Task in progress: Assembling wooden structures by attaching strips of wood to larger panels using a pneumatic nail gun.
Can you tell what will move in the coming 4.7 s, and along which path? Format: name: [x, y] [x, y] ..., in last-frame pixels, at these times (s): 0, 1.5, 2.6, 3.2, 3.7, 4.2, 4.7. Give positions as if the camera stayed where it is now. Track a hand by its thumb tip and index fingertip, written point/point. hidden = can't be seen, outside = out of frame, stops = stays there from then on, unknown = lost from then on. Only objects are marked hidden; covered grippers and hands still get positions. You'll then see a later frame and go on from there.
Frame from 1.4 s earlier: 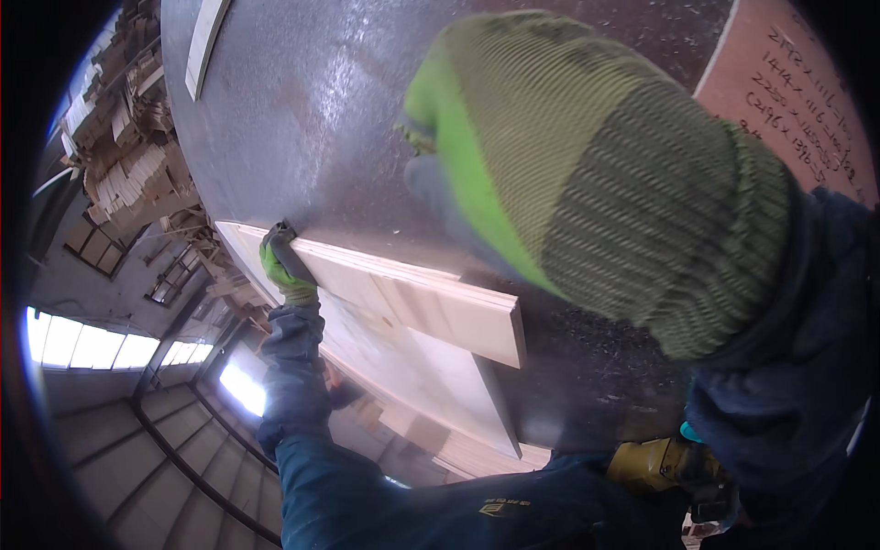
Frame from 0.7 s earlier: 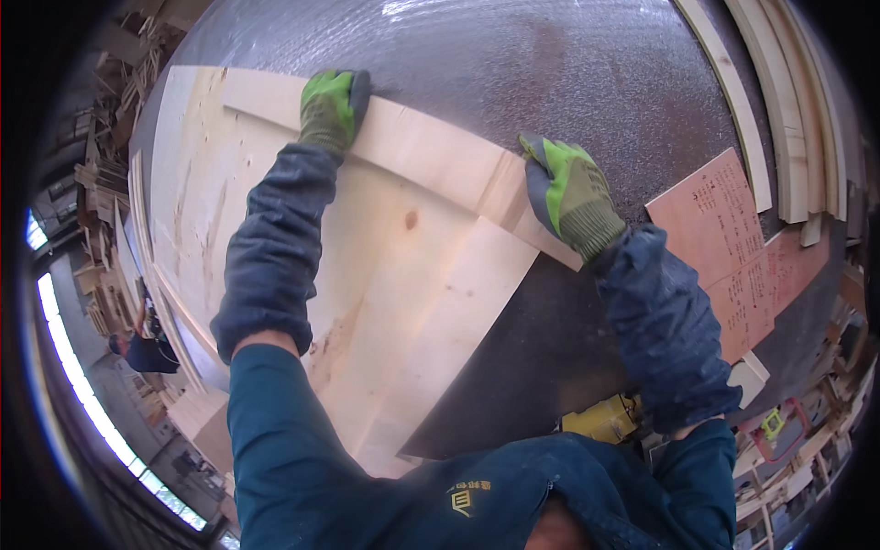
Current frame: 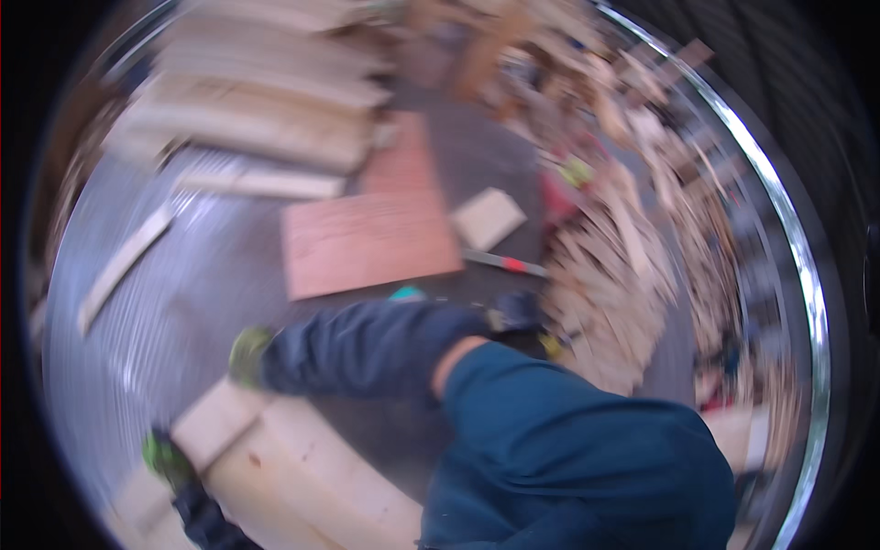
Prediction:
wood strip with cross bands: [199, 433] [197, 433] [222, 421] [224, 421] [196, 464] [325, 464] [510, 167]
left hand: [166, 439]/[165, 440] [159, 429]/[162, 439] [169, 413]/[173, 429] [171, 412]/[176, 428] [241, 434]/[220, 433] [534, 535]/outside [553, 510]/[542, 531]
right hand: [255, 385]/[256, 376] [250, 375]/[244, 364] [262, 344]/[283, 330] [258, 353]/[269, 341] [335, 345]/[278, 317] [431, 316]/[396, 311] [516, 217]/[479, 203]

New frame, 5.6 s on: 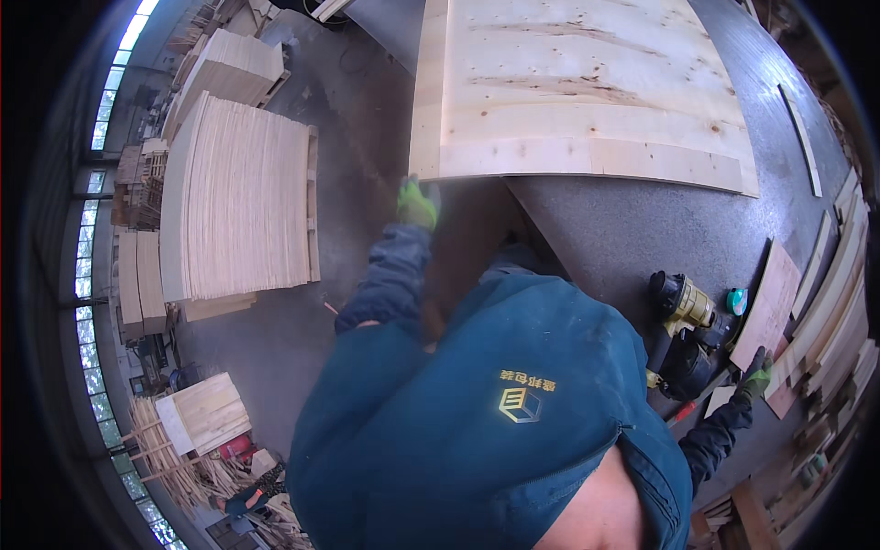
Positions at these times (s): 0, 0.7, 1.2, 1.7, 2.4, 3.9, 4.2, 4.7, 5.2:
large plywood panel: [577, 66] [538, 26] [555, 20] [543, 24] [547, 25] [633, 99] stops
plain pale wood strip: [605, 157] [605, 157] [605, 157] [605, 157] [605, 157] [648, 151] [646, 153] stops
wood strip with cross bands: [821, 313] [811, 265] stops
left hand: [432, 186]/[411, 175] [416, 126]/[423, 139] [446, 86]/[460, 96] [463, 74]/[475, 82] [481, 99]/[490, 108] [652, 220]/[657, 168] stops
right hand: [765, 351]/[774, 350] [505, 182]/[497, 199] [549, 184]/[541, 178] [580, 198]/[566, 193] [640, 185]/[618, 189] [595, 239]/[604, 246] [599, 237]/[606, 244] stops

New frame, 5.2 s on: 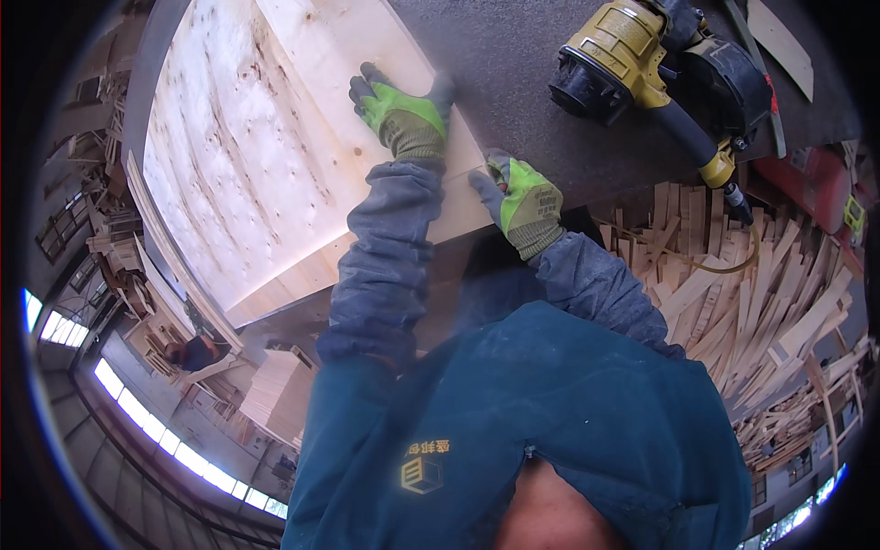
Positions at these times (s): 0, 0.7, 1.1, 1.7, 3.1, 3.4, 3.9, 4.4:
plain pale wood strip: [388, 48] [388, 67] [381, 64] [384, 60] [350, 0] stops
yellow pneumatic nail gun: [660, 71] [660, 71] [662, 66] [603, 148] [485, 59] outside outside outside
left hand: [455, 78]/[365, 68] [397, 105]/[373, 75] [385, 110]/[364, 79] [381, 112]/[358, 82] [379, 107]/[354, 74] [326, 4]/outside outside outside
right hand: [478, 177]/[494, 161] [488, 172]/[502, 158] [654, 127]/[670, 75] [574, 214]/[580, 192] [525, 71]/[502, 71] outside outside outside

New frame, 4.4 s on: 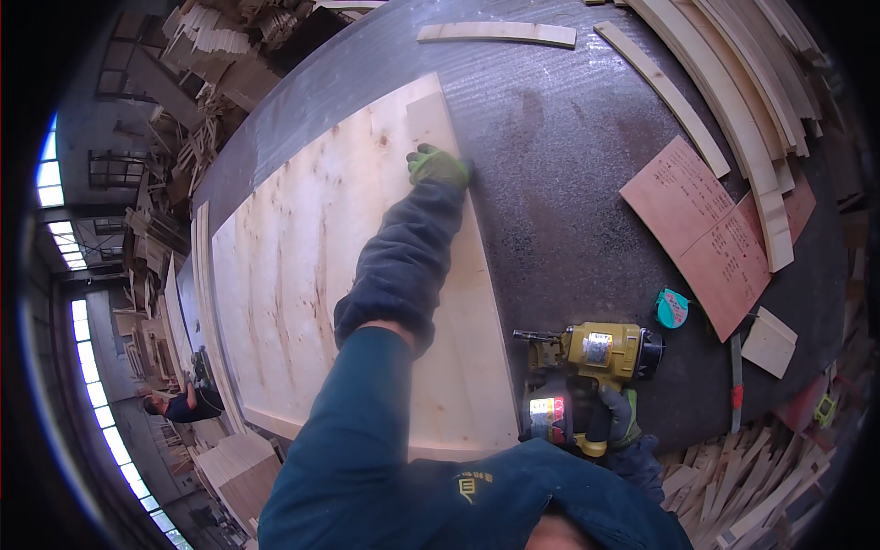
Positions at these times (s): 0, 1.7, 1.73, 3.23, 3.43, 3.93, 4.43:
large plywood panel: [337, 261] [337, 261] [337, 261] [365, 308] [364, 292] [339, 320] [322, 334]
yellow pneumatic nail gun: [588, 371] [361, 147] [354, 158] [535, 502] [559, 520] outside outside
left hand: [470, 162]/[422, 151] [414, 167]/[410, 154] [410, 168]/[405, 156] [404, 487]/[390, 457] [378, 477]/[367, 452] [358, 470]/[349, 446] [328, 480]/[315, 458]
right hand: [608, 388]/[594, 365] [391, 131]/[412, 135] [389, 143]/[409, 145] [587, 486]/[596, 469] [580, 485]/[593, 476] [445, 489]/[425, 473] [402, 522]/[390, 504]

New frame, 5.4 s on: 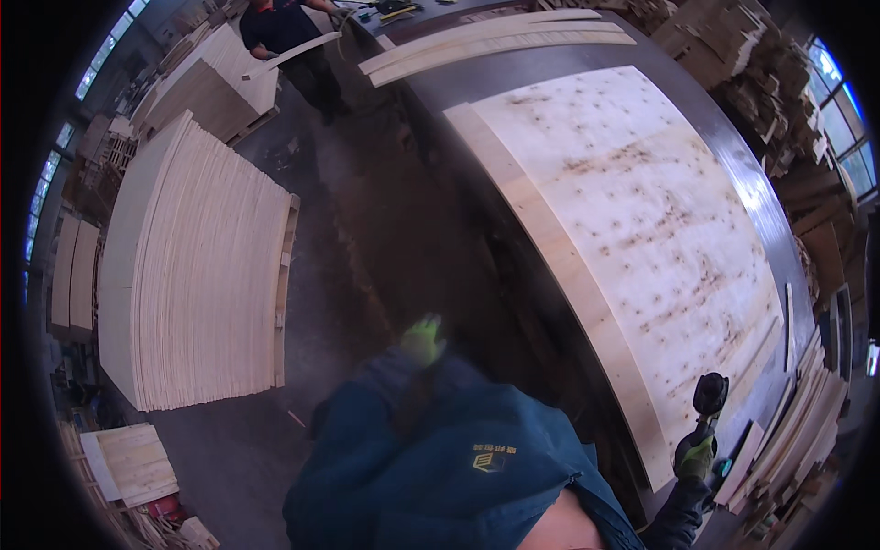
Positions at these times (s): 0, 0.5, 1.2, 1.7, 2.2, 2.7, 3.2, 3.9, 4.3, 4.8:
wood strip with cross bands: [774, 447] [774, 447] [774, 447] [774, 447] [774, 447] [774, 447] [783, 438] [782, 428] stops
yellow pneumatic nail gun: [707, 410] [618, 246] [634, 256] stops
left hand: [453, 340]/[444, 311] [418, 202]/[416, 178] [516, 187]/[541, 179] [551, 448]/[578, 454] [690, 518]/[706, 512] [722, 489]/[731, 476] [733, 478]/[742, 468] stops
right hand: [702, 439]/[718, 428] [558, 238]/[579, 228] [510, 286]/[521, 301] [470, 475]/[472, 478] outside [712, 534]/[713, 536] [763, 494]/[767, 499] [769, 482]/[766, 489] [770, 479]/[765, 486] [772, 470]/[778, 479]

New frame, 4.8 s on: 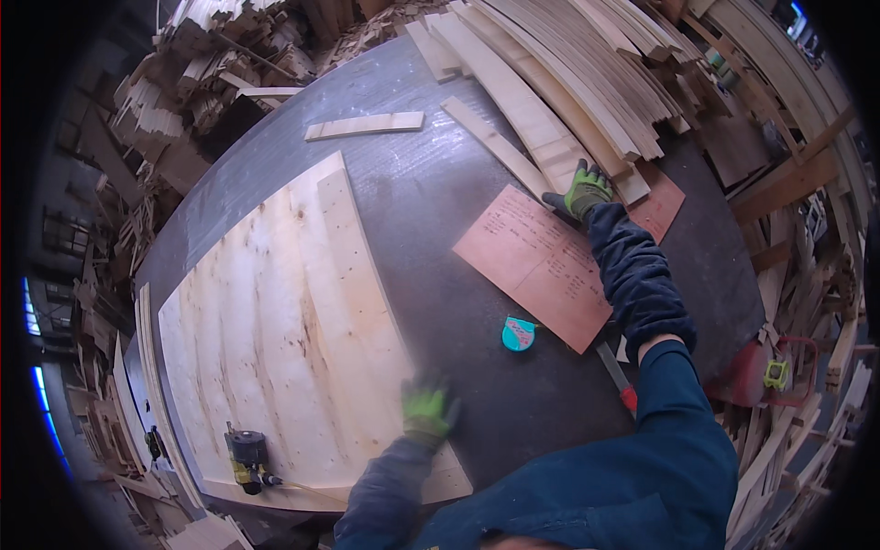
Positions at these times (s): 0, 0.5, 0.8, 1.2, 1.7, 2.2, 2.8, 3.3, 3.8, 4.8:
wood strip with cross bands: [523, 103] [507, 89] [499, 113] [465, 308] [360, 453] [317, 371] [351, 338] [366, 371] [327, 342] [337, 329]
plain pale wood strip: hidden hidden [487, 119] [461, 299] [374, 416] [245, 357] [274, 371] stops
left hand: [461, 402]/[448, 375] [450, 407]/[437, 380] [440, 418]/[427, 392] [420, 445]/[407, 421] [323, 544]/[333, 514] [251, 463]/[236, 446] [314, 403]/[279, 374] [321, 397]/[290, 377] [312, 414]/[288, 395] [309, 408]/[292, 388]
right hand: [554, 193]/[592, 153] [556, 188]/[586, 150] [523, 216]/[524, 220] [453, 515]/[450, 492] outside [332, 539]/[350, 517] [358, 449]/[380, 437] [358, 445]/[371, 428] [345, 428]/[354, 412] [261, 234]/[261, 223]

